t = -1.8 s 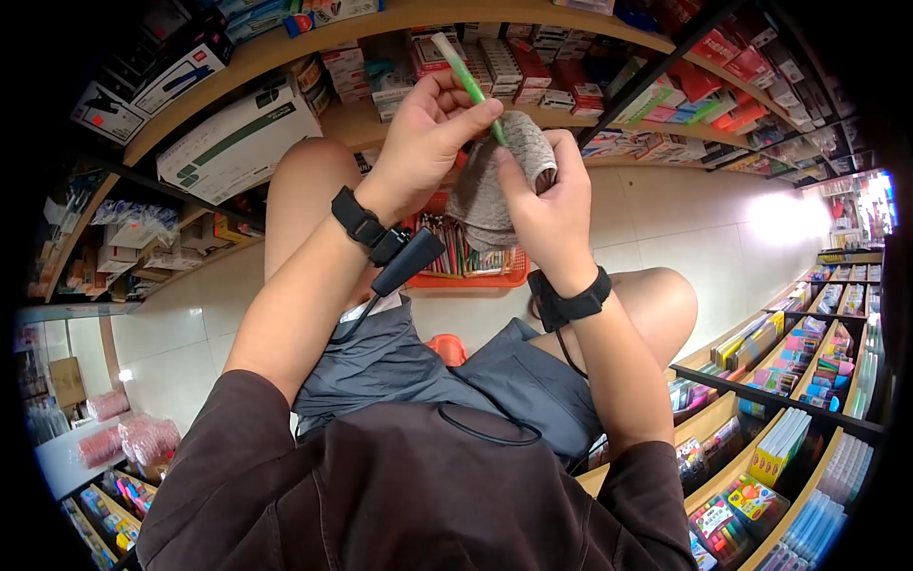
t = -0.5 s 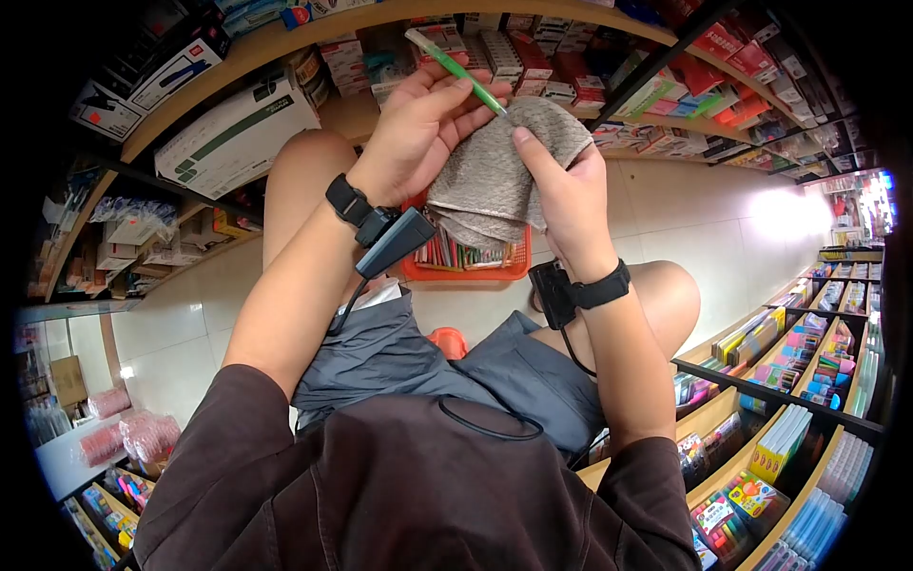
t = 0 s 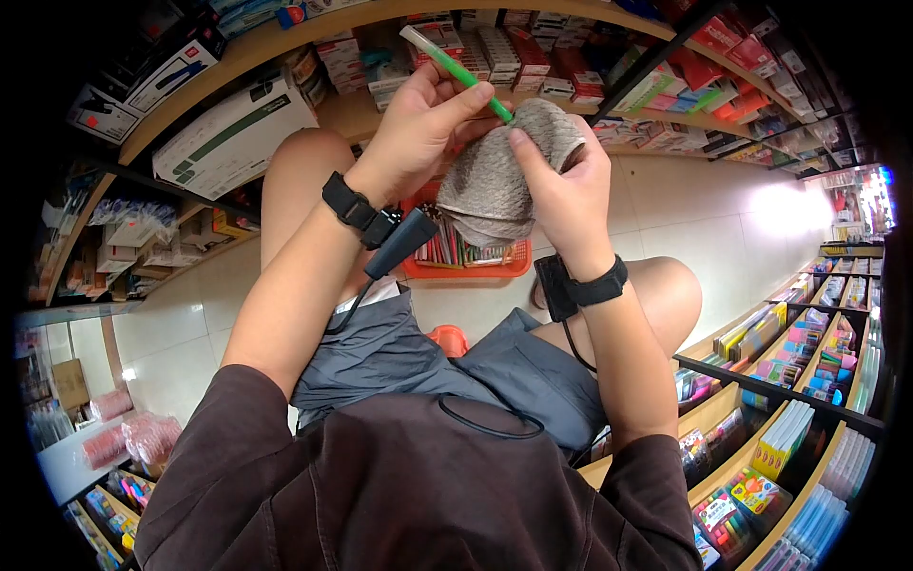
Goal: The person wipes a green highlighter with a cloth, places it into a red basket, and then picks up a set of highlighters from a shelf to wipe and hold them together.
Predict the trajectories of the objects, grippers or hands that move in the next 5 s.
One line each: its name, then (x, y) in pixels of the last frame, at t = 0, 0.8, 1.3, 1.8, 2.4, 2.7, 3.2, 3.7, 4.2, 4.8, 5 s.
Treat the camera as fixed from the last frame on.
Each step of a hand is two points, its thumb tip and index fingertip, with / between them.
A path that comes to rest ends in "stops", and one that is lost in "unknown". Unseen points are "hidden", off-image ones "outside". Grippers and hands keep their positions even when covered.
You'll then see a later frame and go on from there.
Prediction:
light green highlighter pen: (459, 73) (472, 69) (469, 72) (477, 67) (466, 73) (473, 71) (477, 77) (485, 73) (495, 87) (505, 87) (515, 91)
grey cleaning cloth: (499, 171) (497, 182) (496, 167) (494, 172) (493, 171) (497, 177) (494, 175) (500, 169) (493, 172) (513, 162) (518, 161)
left hand: (486, 88)/(482, 74) (486, 98)/(487, 72) (489, 96)/(476, 76) (491, 91)/(504, 64) (482, 90)/(487, 71) (489, 92)/(498, 62) (481, 84)/(485, 70) (490, 92)/(500, 59) (490, 103)/(511, 81) (489, 106)/(502, 88) (500, 118)/(514, 93)
right hand: (513, 133)/(527, 123) (518, 134)/(518, 114) (498, 146)/(508, 125) (517, 131)/(525, 114) (506, 137)/(517, 116) (520, 134)/(518, 110) (507, 139)/(514, 115) (503, 142)/(513, 123) (494, 148)/(498, 127) (504, 149)/(510, 121) (511, 142)/(518, 117)

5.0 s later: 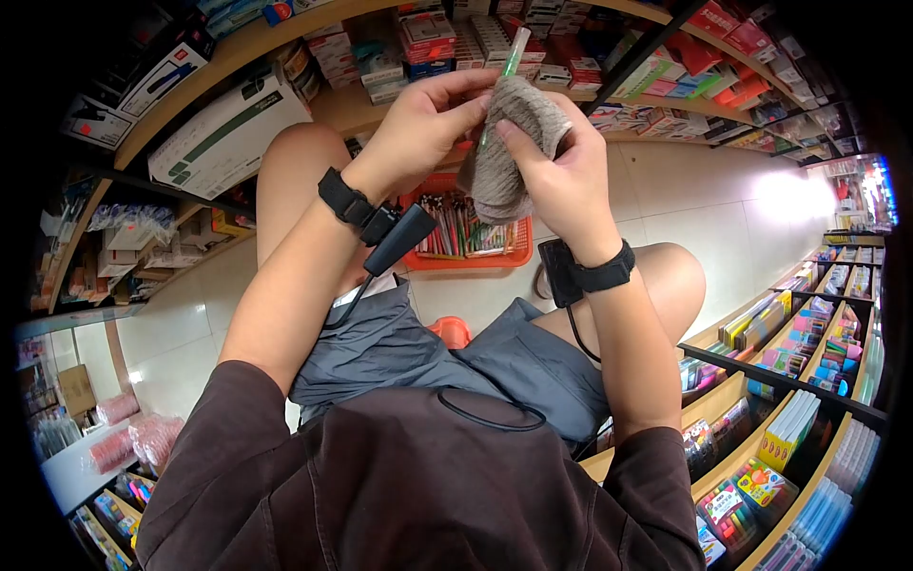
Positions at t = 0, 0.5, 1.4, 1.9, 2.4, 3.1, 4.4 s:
light green highlighter pen: (506, 76) (525, 115) (512, 99) (483, 70) (499, 78) (517, 103) (507, 106)
grey cleaning cloth: (511, 147) (560, 119) (530, 138) (501, 156) (503, 151) (532, 137) (526, 138)
left hand: (492, 104)/(506, 78) (518, 134)/(535, 101) (499, 119)/(516, 88) (478, 90)/(477, 58) (489, 97)/(498, 72) (506, 126)/(518, 99) (503, 123)/(514, 93)
right hand: (503, 127)/(510, 102) (564, 88)/(571, 71) (522, 115)/(528, 94) (487, 149)/(496, 128) (496, 138)/(506, 120) (527, 112)/(541, 96) (514, 113)/(526, 95)

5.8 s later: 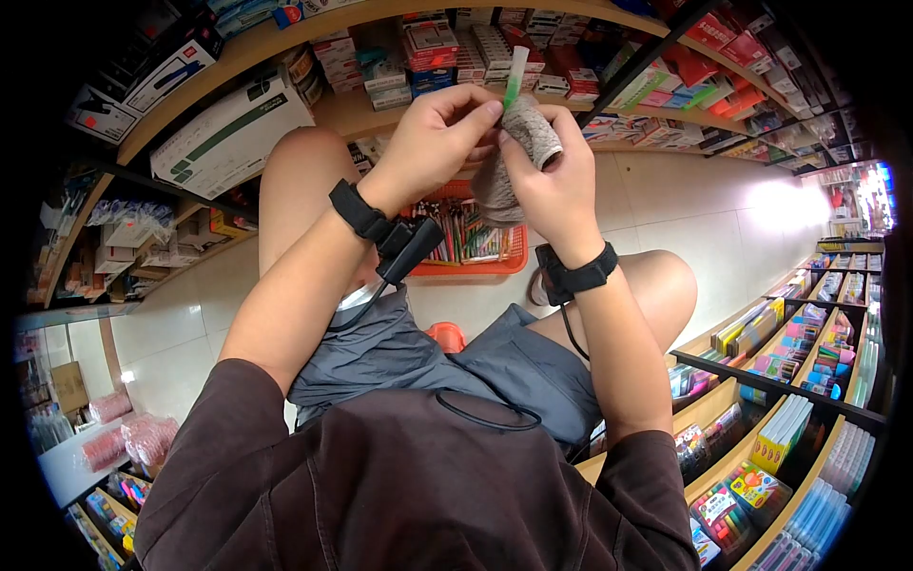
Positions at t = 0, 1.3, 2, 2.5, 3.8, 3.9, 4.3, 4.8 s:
light green highlighter pen: (509, 101) (528, 131) (527, 130) (523, 139) (465, 71) (473, 67) (477, 68) (439, 44)
grey cleaning cloth: (514, 154) (556, 140) (564, 130) (556, 139) (486, 181) (487, 181) (487, 185) (482, 208)
left hand: (496, 115)/(506, 108) (511, 162)/(530, 134) (502, 154)/(515, 126) (514, 155)/(522, 136) (463, 72)/(466, 57) (474, 80)/(471, 56) (484, 93)/(471, 57) (448, 66)/(431, 36)
right hand: (504, 138)/(520, 120) (551, 106)/(567, 93) (577, 103)/(578, 88) (551, 118)/(557, 102) (499, 135)/(487, 121) (502, 133)/(490, 122) (499, 134)/(487, 126) (460, 146)/(475, 118)

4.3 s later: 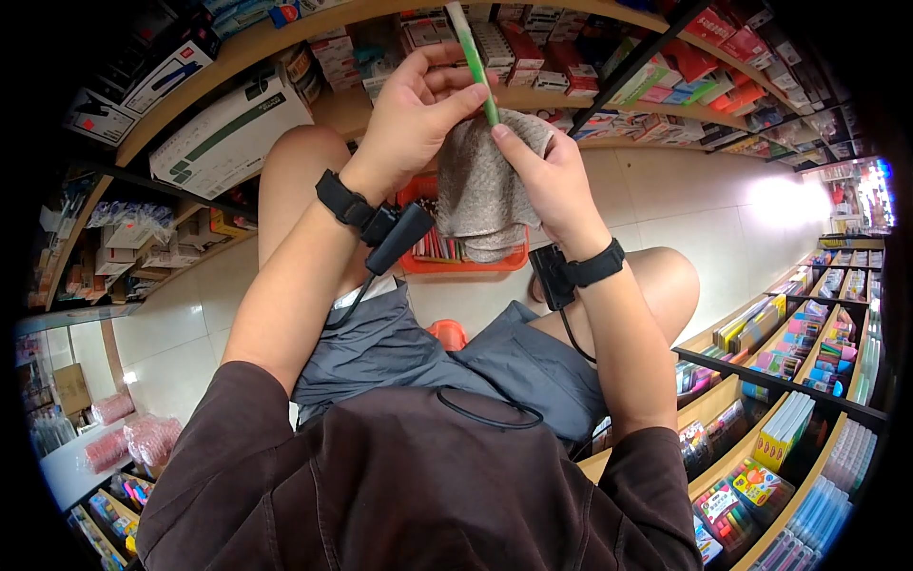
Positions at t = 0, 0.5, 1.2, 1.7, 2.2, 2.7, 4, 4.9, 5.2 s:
light green highlighter pen: (475, 64) (436, 40) (340, 8) outside outside outside stops
grey cleaning cloth: (486, 181) (482, 204) (375, 122) (380, 59) (350, 47) (341, 8) (353, 4) outside (341, 2)
left hand: (482, 89)/(469, 53) (446, 63)/(428, 33) (346, 34)/(340, 16) (293, 27)/(250, 1) (305, 33)/(269, 0) (306, 37)/outside (317, 39)/outside unknown
right hand: (498, 131)/(486, 122) (458, 142)/(474, 115) (368, 82)/(358, 52) (387, 2)/outside outside (319, 5)/outside (328, 2)/outside outside outside

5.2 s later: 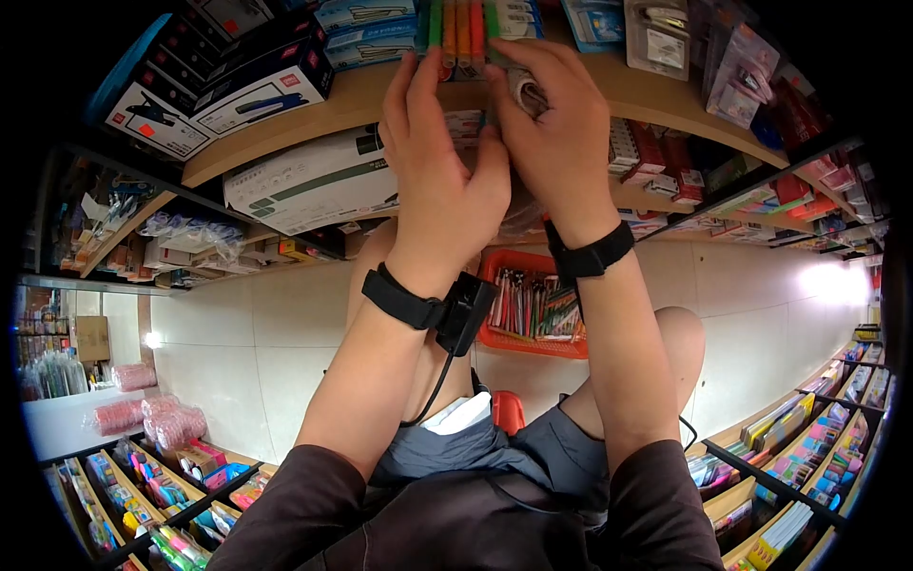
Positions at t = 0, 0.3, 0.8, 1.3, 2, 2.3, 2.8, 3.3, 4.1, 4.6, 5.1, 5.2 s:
grey cleaning cloth: (526, 94) (523, 97) (539, 102) (606, 290) (680, 308) (707, 296) (684, 280) (685, 277) (731, 312) (668, 326) (654, 351) (631, 360)
teal highlighter pen: hidden hidden hidden hidden hidden hidden hidden hidden (707, 301) (689, 313) (634, 333) (629, 336)
left hand: (479, 135)/(438, 55) (478, 136)/(439, 54) (485, 137)/(428, 56) (582, 248)/(577, 165) (670, 337)/(658, 329) (643, 340)/(630, 338) (544, 320)/(539, 311) (564, 317)/(550, 311) (667, 359)/(664, 371) (655, 371)/(639, 390) (641, 310)/(642, 287) (639, 303)/(644, 278)
right hand: (497, 79)/(499, 46) (497, 81)/(499, 48) (506, 79)/(516, 41) (623, 221)/(604, 187) (671, 278)/(660, 254) (708, 268)/(707, 264) (701, 264)/(697, 259) (703, 261)/(698, 247) (782, 292)/(761, 264) (674, 348)/(684, 308) (614, 354)/(636, 319) (613, 357)/(627, 324)

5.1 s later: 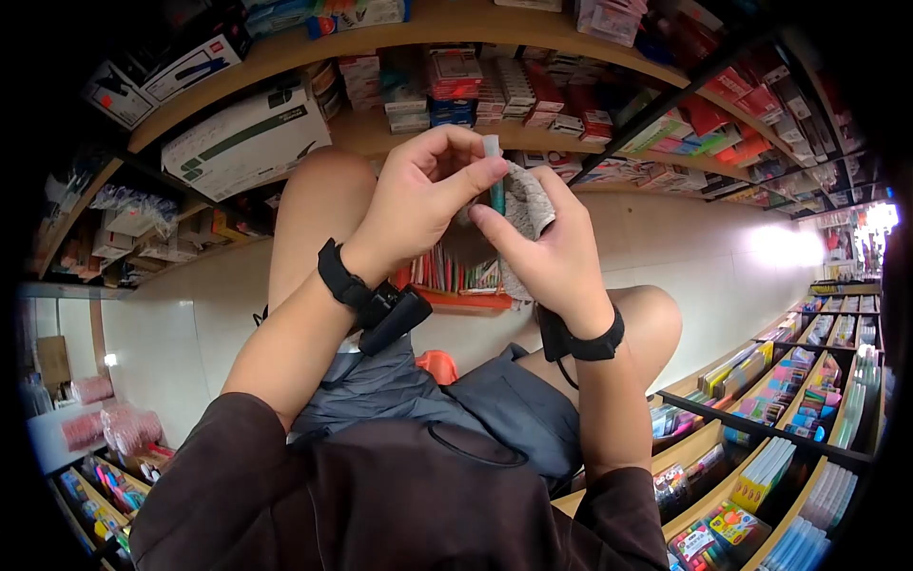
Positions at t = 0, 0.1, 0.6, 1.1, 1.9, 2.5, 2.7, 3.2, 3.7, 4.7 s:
grey cleaning cloth: (525, 214) (500, 223) (460, 263) (435, 228) (472, 228) (509, 207) (477, 231) (466, 247) (512, 214) (490, 226)
teal highlighter pen: (496, 196) (491, 197) (462, 171) (430, 159) (479, 145) (464, 231) (479, 147) (470, 162) (483, 161) (508, 159)
left hand: (493, 166)/(496, 151) (487, 157)/(497, 143) (444, 120)/(465, 112) (418, 113)/(446, 114) (465, 137)/(502, 140) (487, 162)/(505, 161) (469, 141)/(491, 140) (465, 132)/(487, 132) (493, 172)/(508, 161) (487, 159)/(508, 141)
right hand: (478, 215)/(501, 188) (473, 215)/(492, 193) (465, 235)/(463, 210) (415, 276)/(421, 240) (475, 191)/(483, 176) (520, 167)/(526, 154) (478, 197)/(487, 178) (459, 224)/(470, 208) (518, 176)/(531, 163) (487, 206)/(503, 189)

